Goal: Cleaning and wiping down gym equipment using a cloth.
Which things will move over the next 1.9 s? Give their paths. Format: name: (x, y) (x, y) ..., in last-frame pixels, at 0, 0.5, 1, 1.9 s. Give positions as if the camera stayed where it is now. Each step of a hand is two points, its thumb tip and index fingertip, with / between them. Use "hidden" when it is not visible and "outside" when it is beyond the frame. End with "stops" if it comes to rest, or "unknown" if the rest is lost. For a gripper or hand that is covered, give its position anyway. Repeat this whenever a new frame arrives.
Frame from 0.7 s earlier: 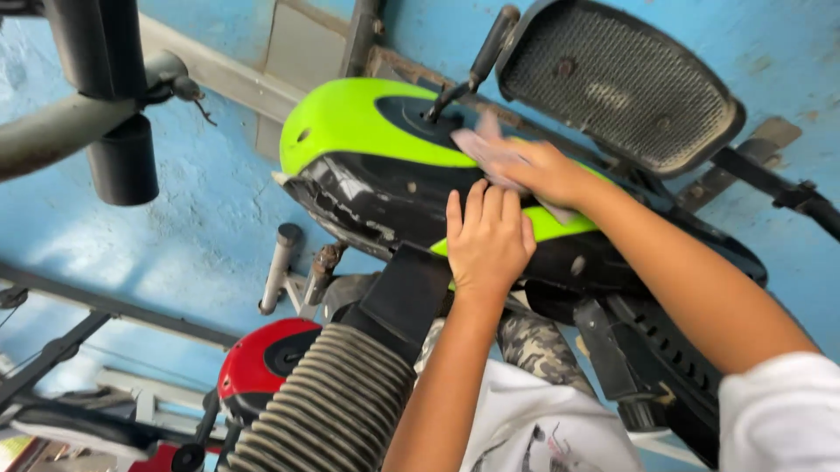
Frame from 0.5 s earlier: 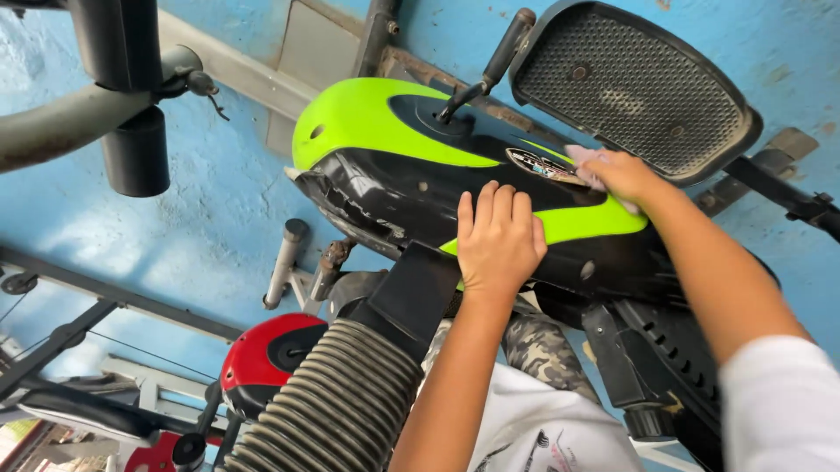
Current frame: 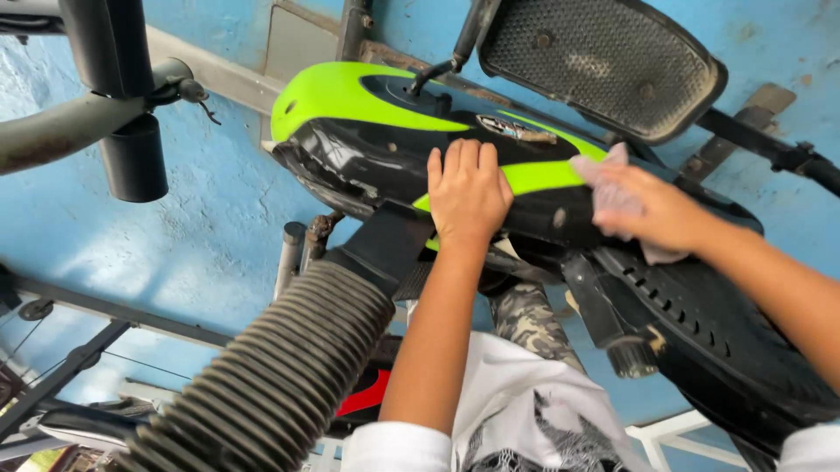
pale pink cloth: (614, 191) (545, 167) (537, 254) (533, 286)
left hand: (494, 169)/(486, 157) (479, 164)/(488, 151) (512, 236)/(519, 189) (514, 257)/(525, 208)
right hand: (595, 215)/(584, 174) (492, 200)/(512, 158) (503, 271)/(517, 250) (540, 281)/(555, 270)

